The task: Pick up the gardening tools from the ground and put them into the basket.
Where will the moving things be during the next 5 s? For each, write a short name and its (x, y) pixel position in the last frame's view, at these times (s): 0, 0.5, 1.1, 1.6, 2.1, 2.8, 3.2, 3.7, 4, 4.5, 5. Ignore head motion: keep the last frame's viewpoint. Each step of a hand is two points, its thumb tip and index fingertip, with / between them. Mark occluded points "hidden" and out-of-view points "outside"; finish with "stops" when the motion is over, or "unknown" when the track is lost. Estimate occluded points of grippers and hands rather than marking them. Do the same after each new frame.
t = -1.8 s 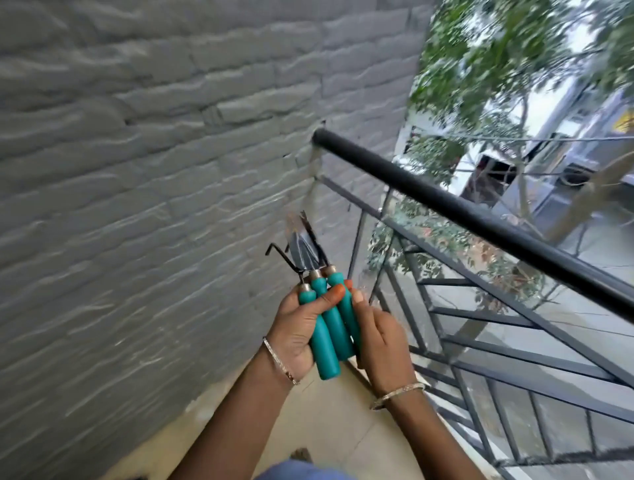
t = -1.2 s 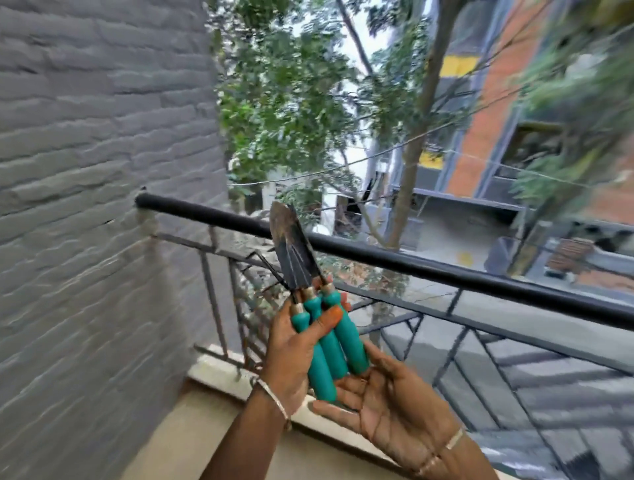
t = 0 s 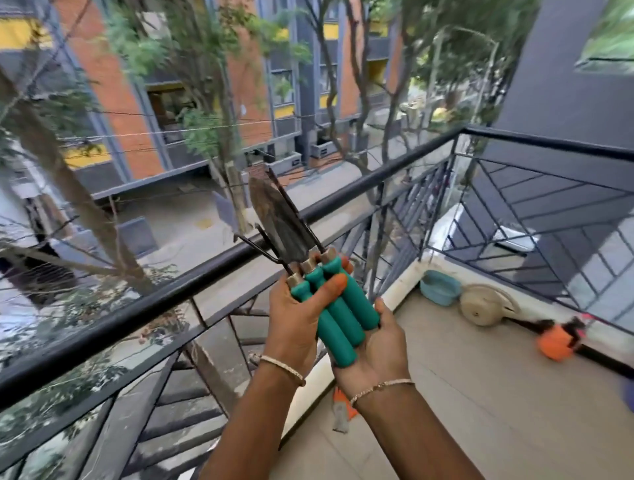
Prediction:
teal-handled hand trowel: (314, 276) (425, 274) (518, 258) (512, 246) (510, 233) (482, 255) (461, 274) (444, 283) (443, 285) (442, 289) (444, 292)
teal-handled hand cultivator: (300, 291) (406, 283) (500, 263) (501, 256) (502, 242) (478, 260) (461, 280) (438, 288) (435, 290) (434, 294) (436, 298)
teal-handled weeder: (333, 264) (449, 268) (548, 263) (553, 241) (544, 229) (503, 250) (472, 271) (460, 275) (459, 276) (453, 286) (455, 288)
left hand: (342, 281)/(332, 258) (452, 286)/(447, 267) (541, 264)/(528, 269) (525, 249)/(523, 253) (512, 232)/(515, 236) (483, 253)/(485, 257) (464, 267)/(463, 278) (446, 281)/(446, 285) (445, 282)/(444, 287) (444, 286)/(443, 290) (443, 289)/(438, 289)
right hand: (376, 295)/(336, 288) (473, 310)/(435, 297) (547, 273)/(538, 281) (548, 256)/(541, 262) (539, 239)/(536, 246) (500, 257)/(499, 262) (469, 278)/(469, 280) (459, 281)/(461, 281) (457, 283)/(457, 280) (453, 296)/(452, 291) (452, 296)/(452, 291)

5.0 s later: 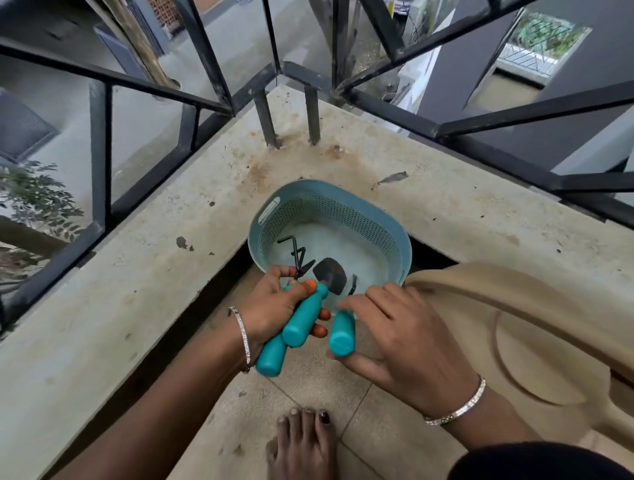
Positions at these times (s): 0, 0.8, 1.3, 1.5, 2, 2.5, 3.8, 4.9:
teal-handled hand cultivator: (282, 322) (254, 283) (268, 279) (276, 279) (286, 288) (290, 279) stops
left hand: (315, 281)/(303, 272) (283, 270)/(280, 272) (287, 277)/(279, 273) (286, 279)/(279, 276) (294, 280)/(285, 270) (295, 266)/(283, 260) (324, 374)/(323, 263) (325, 336)/(308, 215)
right hand: (333, 352)/(343, 309) (393, 276)/(345, 261) (399, 245)/(373, 233) (395, 248)/(371, 235) (396, 254)/(372, 243) (392, 248)/(369, 237) (351, 366)/(325, 317) (399, 270)/(369, 246)

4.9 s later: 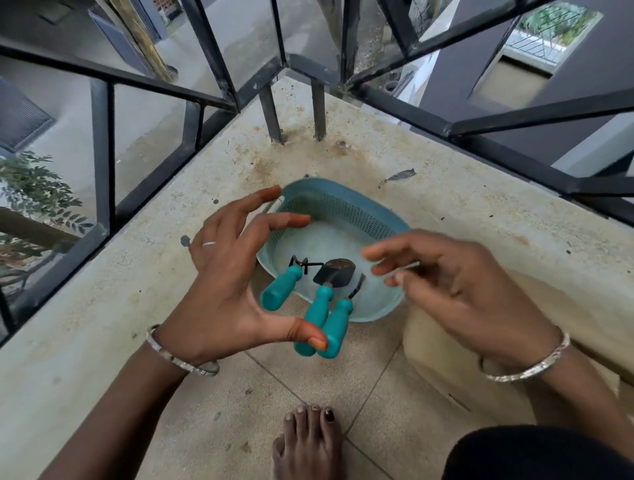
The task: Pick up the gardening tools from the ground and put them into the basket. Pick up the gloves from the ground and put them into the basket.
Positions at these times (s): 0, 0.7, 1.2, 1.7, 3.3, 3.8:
right hand: (400, 276)/(370, 252) outside unknown

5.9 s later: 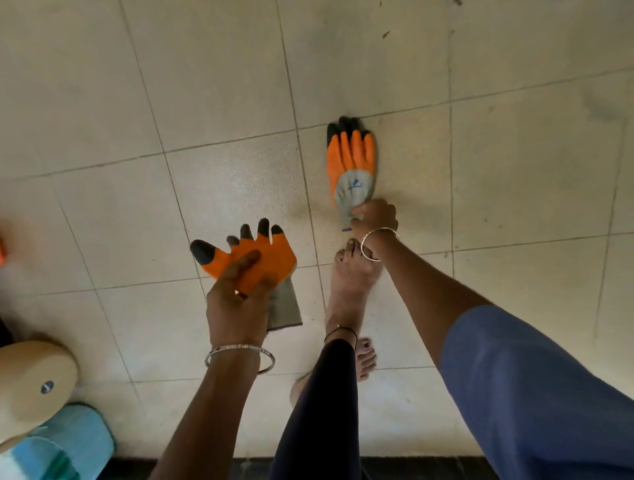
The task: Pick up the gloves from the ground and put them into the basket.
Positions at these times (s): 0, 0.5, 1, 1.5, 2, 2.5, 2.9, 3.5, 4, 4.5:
orange and grey glove: (352, 173) (410, 248) hidden hidden hidden hidden hidden hidden hidden hidden
left hand: (267, 274)/(254, 250) (327, 346)/(266, 247) unknown
right hand: (354, 218)/(356, 213) (414, 248)/(421, 239) unknown

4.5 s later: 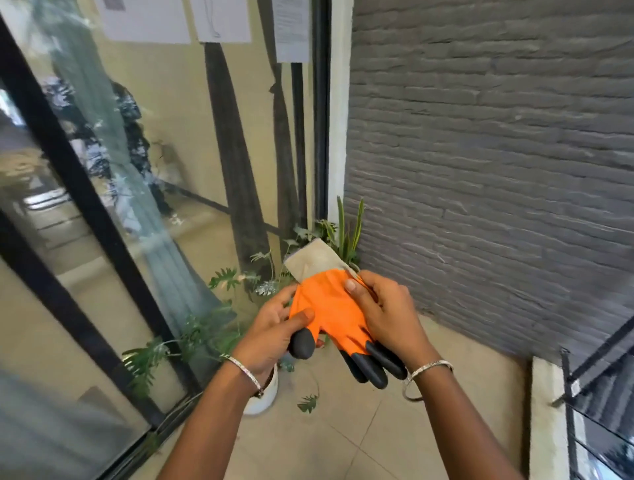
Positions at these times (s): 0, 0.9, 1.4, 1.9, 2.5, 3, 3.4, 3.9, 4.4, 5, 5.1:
orange and grey glove: (332, 305) outside outside hidden hidden hidden hidden hidden hidden hidden hidden
orange and grey glove: (340, 312) outside outside hidden hidden hidden hidden hidden hidden hidden hidden
left hand: (316, 311)/(318, 290) outside unknown
right hand: (348, 281)/(366, 303) (38, 474)/(12, 458) outside unknown

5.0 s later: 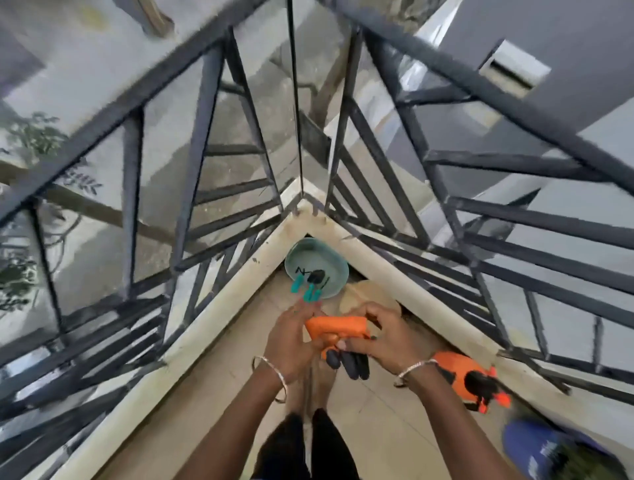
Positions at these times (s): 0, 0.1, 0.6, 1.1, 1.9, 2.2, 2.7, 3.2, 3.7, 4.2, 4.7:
orange and grey glove: (337, 331) (332, 315) (305, 282) (310, 257) (307, 258) (307, 258) (307, 258) (307, 258) (307, 258) (307, 258) hidden
orange and grey glove: (344, 336) (338, 320) (310, 286) (314, 259) (312, 260) (312, 260) (312, 260) (312, 260) (312, 260) (312, 260) hidden
left hand: (339, 337)/(329, 324) (332, 314)/(319, 312) (305, 283)/(293, 282) (293, 271)/(290, 266) (288, 269)/(288, 270) (287, 270)/(289, 270) (289, 271)/(293, 275) (186, 337)/(219, 324) unknown
right hand: (340, 347)/(351, 326) (332, 327)/(343, 313) (317, 289)/(319, 291) (316, 260)/(318, 259) (328, 266)/(328, 267) (327, 275)/(326, 275) (336, 286)/(333, 285) (350, 282)/(345, 288) unknown

